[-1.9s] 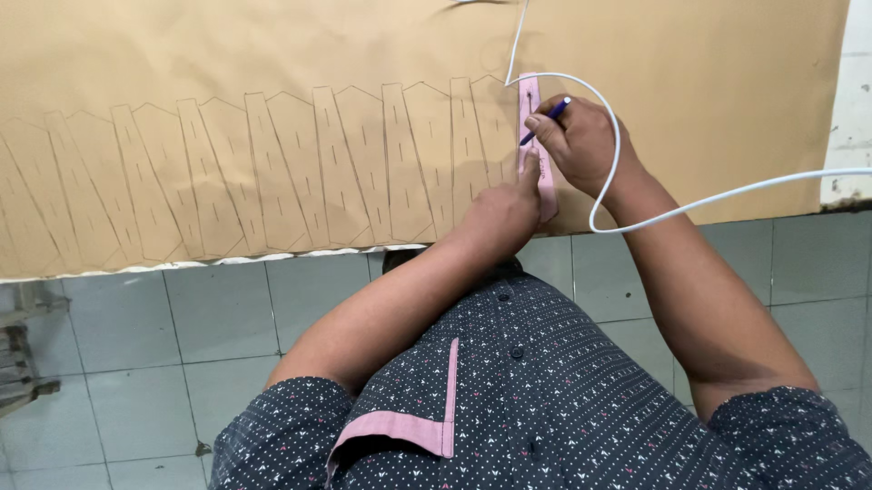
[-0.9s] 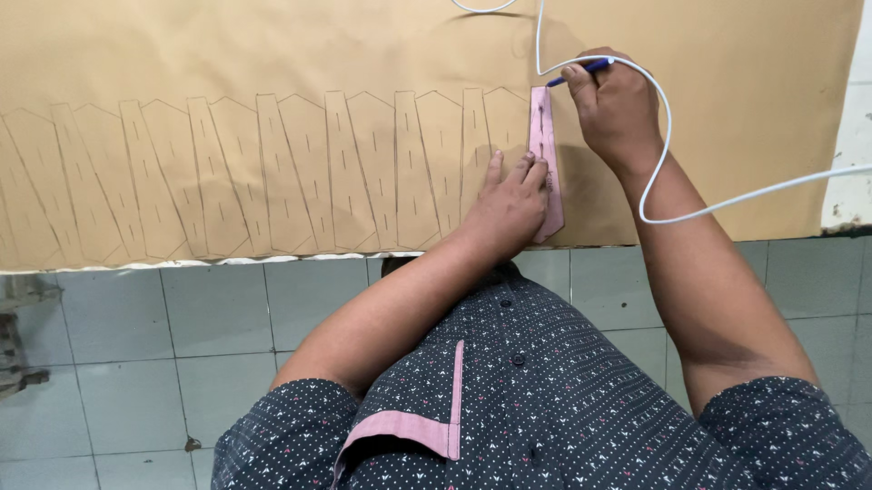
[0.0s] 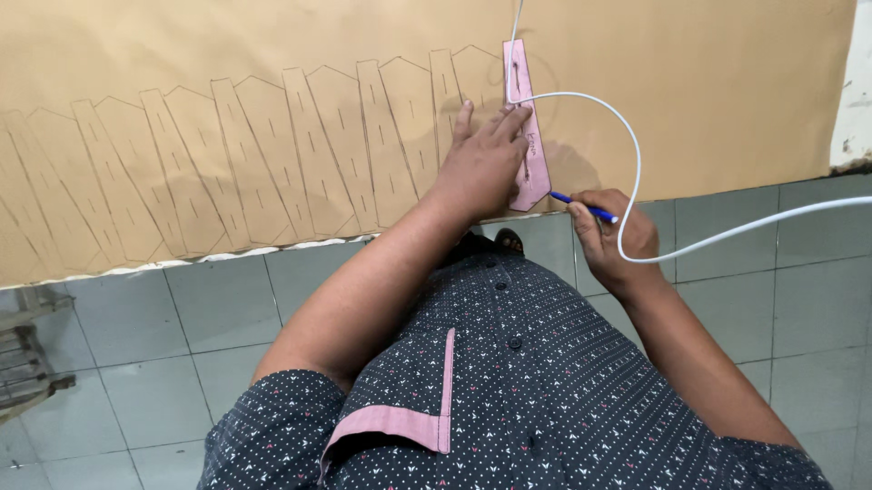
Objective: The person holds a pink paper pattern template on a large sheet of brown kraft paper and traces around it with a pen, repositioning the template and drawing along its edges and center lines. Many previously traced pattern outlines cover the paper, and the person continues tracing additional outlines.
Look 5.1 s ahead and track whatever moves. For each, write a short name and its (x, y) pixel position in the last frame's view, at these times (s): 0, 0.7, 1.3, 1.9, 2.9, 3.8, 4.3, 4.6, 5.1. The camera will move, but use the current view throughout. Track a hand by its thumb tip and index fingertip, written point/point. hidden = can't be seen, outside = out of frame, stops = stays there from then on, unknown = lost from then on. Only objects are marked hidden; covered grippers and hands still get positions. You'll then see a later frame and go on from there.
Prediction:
pink paper pattern template: (527, 129) (527, 128) (526, 128) (526, 130) (527, 123) (530, 125) (601, 185) (596, 197) (553, 114)
blue pen: (585, 207) (542, 223) (566, 173) (567, 145) (561, 101) (568, 153) (602, 199) (649, 225) (593, 135)
left hand: (502, 185)/(518, 145) (506, 154)/(521, 148) (512, 176)/(513, 153) (515, 176)/(508, 148) (527, 195)/(522, 143) (524, 166)/(521, 147) (550, 194)/(560, 184) (557, 189)/(568, 192) (538, 163)/(534, 100)
right hand: (572, 206)/(579, 200) (531, 225)/(535, 217) (553, 173)/(559, 166) (555, 145)/(561, 136) (547, 98)/(553, 96) (557, 163)/(550, 159) (593, 213)/(581, 214) (636, 197)/(610, 217) (558, 157)/(576, 153)

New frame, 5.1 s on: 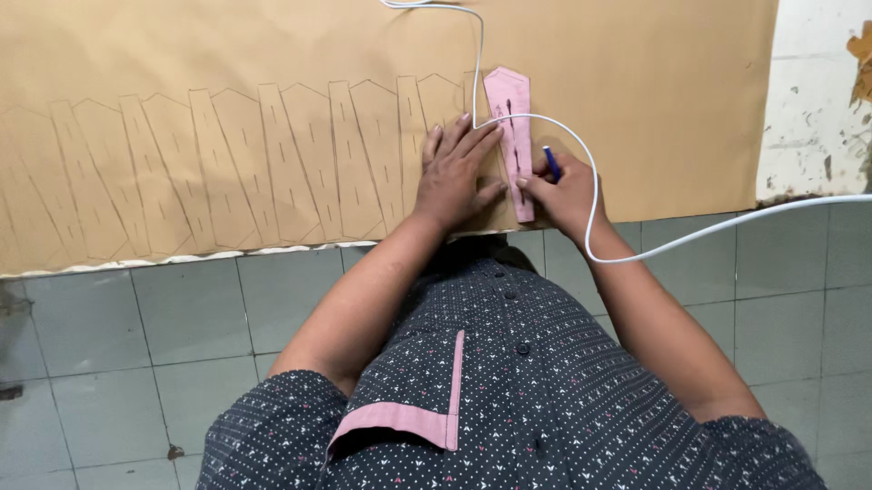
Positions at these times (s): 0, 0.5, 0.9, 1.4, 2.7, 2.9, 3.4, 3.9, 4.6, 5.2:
pink paper pattern template: (515, 142) (511, 145) (510, 146) (511, 144) (510, 147) (511, 146) (505, 121) (512, 131) (515, 134) (516, 145)
blue pen: (552, 163) (540, 167) (539, 168) (535, 172) (528, 175) (544, 143) (510, 129) (512, 56) (566, 73) (560, 231)
left hand: (501, 186)/(498, 128) (500, 187)/(492, 136) (500, 185)/(491, 135) (502, 188)/(499, 144) (503, 192)/(502, 152) (502, 191)/(502, 155) (516, 195)/(507, 154) (523, 186)/(518, 172) (515, 189)/(513, 175) (505, 191)/(509, 173)
right hand: (520, 181)/(537, 179) (514, 186)/(533, 186) (512, 187)/(534, 185) (512, 187)/(539, 185) (510, 191)/(538, 187) (533, 145)/(549, 150) (492, 135)/(505, 132) (494, 61)/(502, 57) (551, 72)/(557, 72) (546, 234)/(550, 229)

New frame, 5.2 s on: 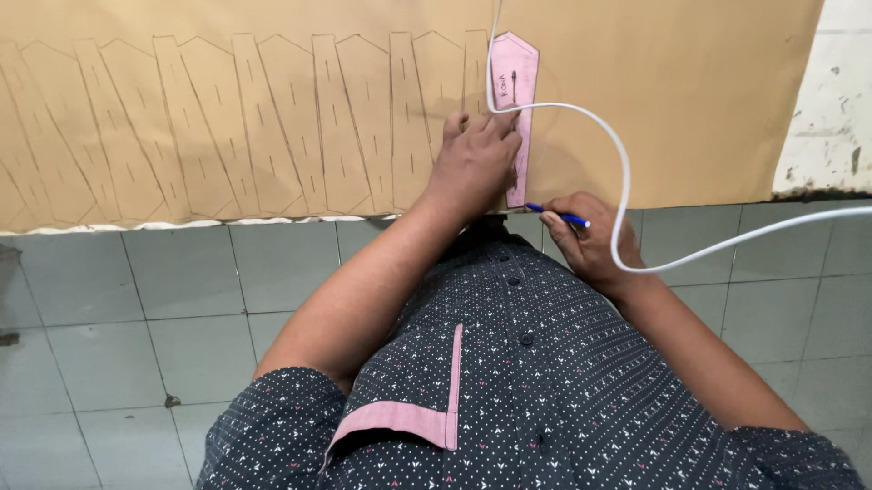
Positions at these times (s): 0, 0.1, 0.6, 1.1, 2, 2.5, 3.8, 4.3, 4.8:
pink paper pattern template: (520, 117) (520, 119) (519, 119) (519, 121) (516, 120) (517, 119) (512, 113) (496, 123) (460, 130)
blue pen: (560, 215) (557, 219) (537, 209) (557, 171) (552, 143) (551, 146) (518, 114) (636, 152) (724, 180)
white cable: (614, 253) (614, 253) (614, 253) (614, 253) (614, 253) (614, 253) (581, 240) (692, 176) (763, 135)
left hand: (505, 167)/(511, 147) (506, 160)/(512, 143) (501, 136)/(507, 135) (506, 146)/(509, 125) (503, 150)/(498, 130) (502, 150)/(497, 135) (505, 150)/(503, 100) (484, 150)/(481, 110) (462, 155)/(450, 126)
right hand: (544, 218)/(550, 212) (543, 219)/(548, 213) (522, 210)/(527, 200) (544, 170)/(548, 169) (541, 147)/(544, 136) (537, 145)/(542, 137) (501, 128)/(518, 65) outside (711, 198)/(695, 194)

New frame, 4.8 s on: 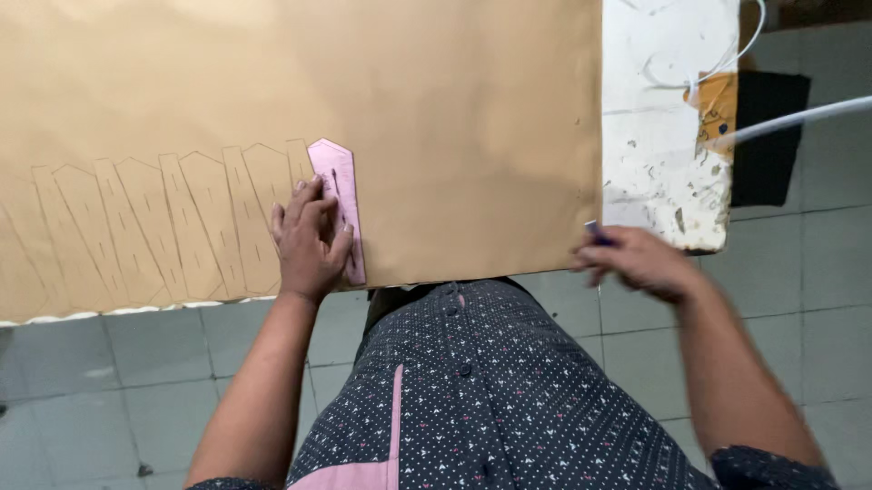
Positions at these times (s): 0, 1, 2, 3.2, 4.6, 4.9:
pink paper pattern template: (342, 208) (354, 177) (404, 195) (402, 197) (409, 192) (403, 177)
blue pen: (601, 237) (473, 194) (446, 222) (444, 227) (436, 180) (394, 190)
left hand: (346, 231)/(332, 206) (360, 209)/(319, 181) (387, 234)/(385, 193) (390, 241)/(390, 204) (408, 242)/(407, 231) (415, 251)/(404, 210)
right hand: (589, 255)/(582, 250) (462, 202)/(455, 201) (420, 239)/(434, 229) (420, 236)/(428, 212) (422, 192)/(426, 185) (377, 195)/(392, 189)

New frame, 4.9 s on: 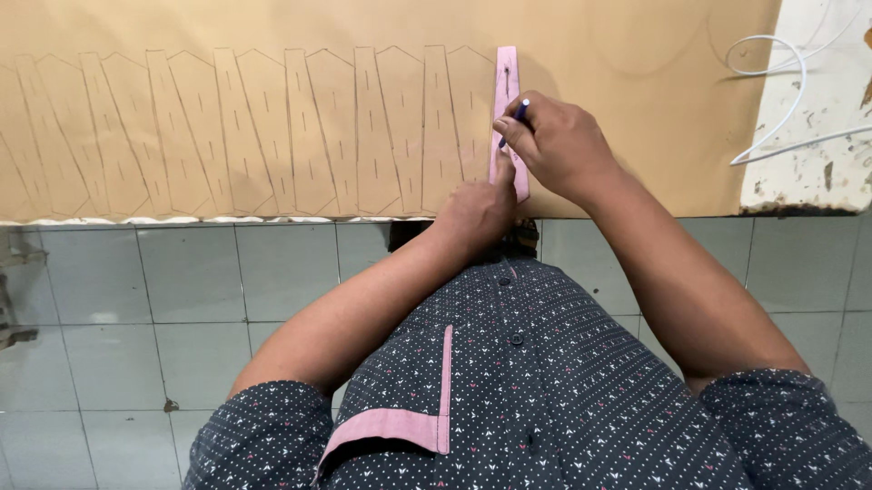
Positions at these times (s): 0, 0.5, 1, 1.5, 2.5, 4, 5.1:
pink paper pattern template: (504, 116) (511, 128) (513, 124) (515, 130) (511, 134) (513, 135) (513, 126)
blue pen: (516, 120) (517, 72) (534, 26) (555, 151) (526, 223) (550, 86) (551, 202)
left hand: (505, 197)/(498, 153) (507, 189)/(509, 171) (505, 186)/(505, 171) (499, 183)/(506, 166) (490, 177)/(493, 157) (494, 174)/(493, 156) (509, 163)/(505, 145)
right hand: (499, 122)/(512, 119) (499, 76)/(515, 71) (520, 26)/(530, 22) (542, 152)/(552, 145) (514, 229)/(519, 219) (537, 90)/(545, 81) (542, 184)/(526, 185)

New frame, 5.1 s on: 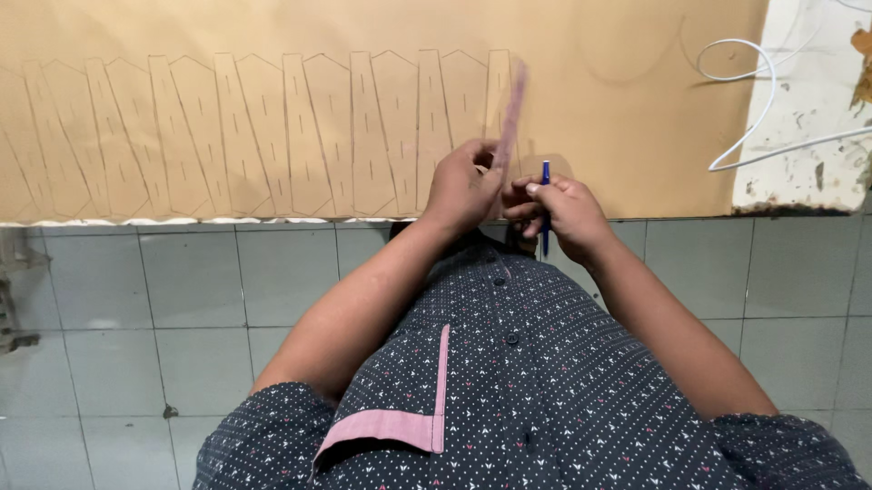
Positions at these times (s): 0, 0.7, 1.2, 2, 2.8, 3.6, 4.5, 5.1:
pink paper pattern template: (508, 129) (538, 126) (530, 129) stops
blue pen: (546, 204) (569, 150) (561, 150) (554, 161) (585, 98) (559, 31) (580, 128) (571, 236)
left hand: (504, 165)/(501, 148) (514, 171)/(514, 114) (518, 176)/(516, 121) (519, 179)/(515, 126) (520, 183)/(525, 142) stops
right hand: (538, 186)/(522, 188) (539, 160)/(553, 152) (532, 162)/(548, 155) (534, 166)/(547, 161) (568, 101)/(576, 107) (546, 22)/(550, 24) (570, 125)/(578, 124) (558, 235)/(563, 229)

